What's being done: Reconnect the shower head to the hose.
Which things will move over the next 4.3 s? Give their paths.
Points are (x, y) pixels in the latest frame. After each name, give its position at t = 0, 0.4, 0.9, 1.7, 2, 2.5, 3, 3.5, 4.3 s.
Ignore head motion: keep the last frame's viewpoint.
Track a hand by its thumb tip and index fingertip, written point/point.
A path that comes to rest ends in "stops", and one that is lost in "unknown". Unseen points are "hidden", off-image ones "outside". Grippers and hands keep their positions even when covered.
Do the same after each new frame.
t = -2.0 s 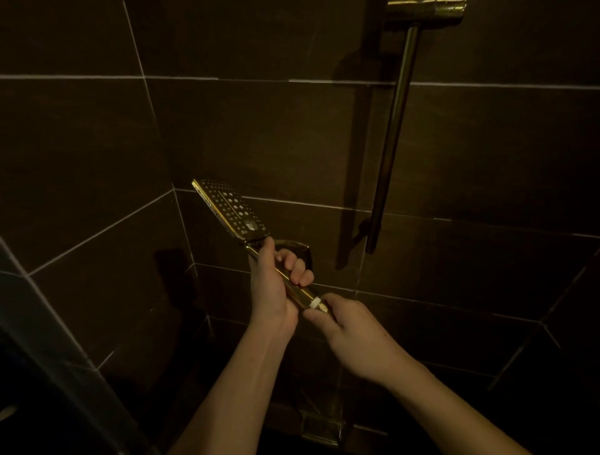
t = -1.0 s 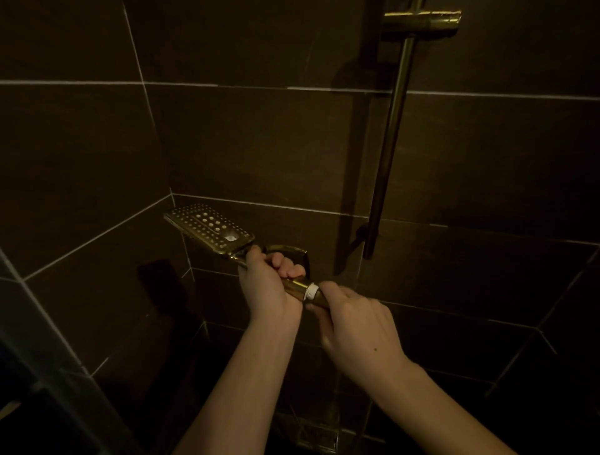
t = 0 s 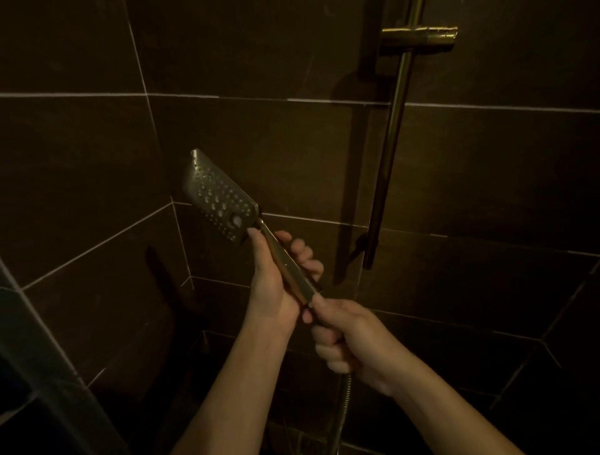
gold handheld shower head: (246, 220) (271, 239) (276, 238) (277, 236) (260, 233) (260, 251) (279, 249) (285, 238) (291, 237)
metal shower hose: (344, 408) (349, 415) hidden hidden (363, 415) (363, 434) (352, 441) (348, 430) (343, 440)
left hand: (256, 222)/(291, 233) (284, 233)/(302, 252) (294, 236)/(302, 259) (305, 225)/(304, 240) (287, 237)/(280, 257) (296, 239)/(292, 260) (310, 252)/(301, 255) (328, 243)/(314, 245) (315, 229)/(317, 257)
right hand: (310, 297)/(306, 320) (319, 304)/(318, 331) (317, 317)/(318, 341) (317, 305)/(313, 317) (315, 311)/(321, 338) (316, 325)/(324, 350) (316, 340)/(320, 330) (313, 342)/(311, 339) (299, 354)/(311, 355)

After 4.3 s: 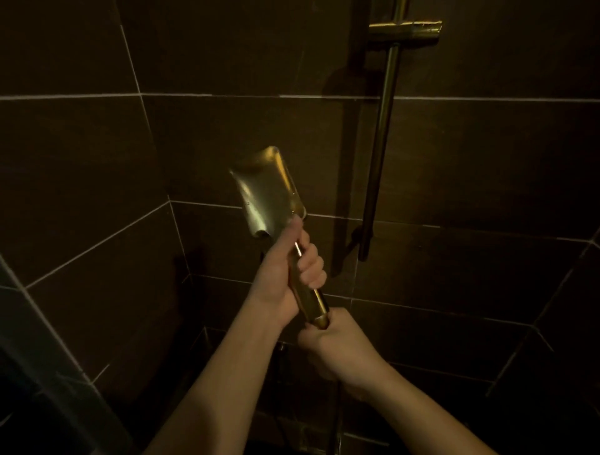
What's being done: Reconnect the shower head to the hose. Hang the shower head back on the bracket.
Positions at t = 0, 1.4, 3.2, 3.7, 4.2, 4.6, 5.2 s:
gold handheld shower head: (284, 228) (215, 304) (191, 351) (198, 386) (208, 402) (202, 408) (206, 403)
metal shower hose: (337, 417) (262, 389) (233, 394) (245, 415) (248, 428) (241, 436) (251, 427)
gold faucet lever: hidden (271, 272) hidden hidden (284, 275) stops
left hand: (307, 220)/(310, 246) (238, 308)/(235, 312) (205, 359)/(205, 362) (215, 386)/(216, 394) (223, 412)/(226, 411) (221, 414)/(223, 417) (222, 412)/(223, 411)
right hand: (295, 340)/(306, 340) (248, 367)/(245, 362) unknown

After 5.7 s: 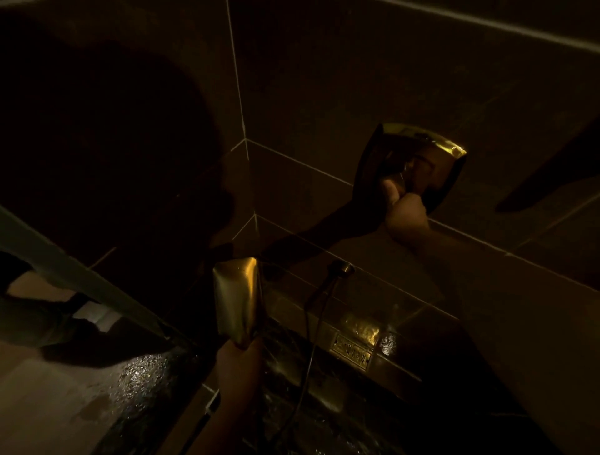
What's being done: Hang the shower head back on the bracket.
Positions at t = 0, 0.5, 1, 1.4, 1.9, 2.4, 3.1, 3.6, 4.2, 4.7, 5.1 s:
gold handheld shower head: (240, 323) (241, 317) (247, 313) (244, 309) (252, 310) (247, 319) (307, 306) outside hidden hidden hidden
metal shower hose: (308, 373) (288, 373) (296, 375) (300, 372) (294, 373) (289, 381) outside outside hidden hidden hidden
gold faucet lever: (398, 188) (399, 189) (407, 186) (398, 189) (398, 189) (401, 196) (395, 199) (395, 199) (395, 199) hidden hidden
left hand: (260, 338)/(264, 344) (257, 334)/(260, 343) (264, 329)/(266, 334) (265, 320)/(266, 326) (276, 321)/(276, 327) (269, 326)/(267, 329) (318, 326)/(327, 331) outside unknown
right hand: (387, 184)/(386, 196) (388, 182)/(386, 199) (394, 179)/(393, 188) (388, 184)/(385, 208) (386, 185)/(385, 206) (392, 193)/(391, 218) (378, 321)/(389, 300) outside unknown

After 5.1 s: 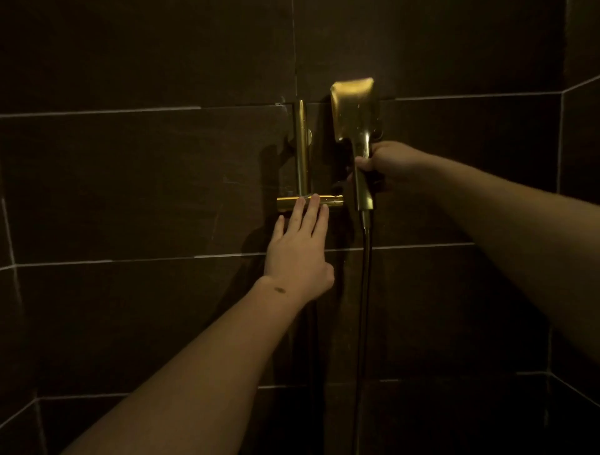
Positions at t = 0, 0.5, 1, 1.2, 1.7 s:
gold handheld shower head: (358, 138) (344, 89) (330, 114) stops
metal shower hose: (363, 328) (340, 301) (336, 315) (336, 314) (330, 335)
right hand: (358, 160)/(350, 166) (341, 115)/(335, 119) (329, 137)/(320, 139) (327, 141)/(319, 142) (330, 145)/(325, 149)

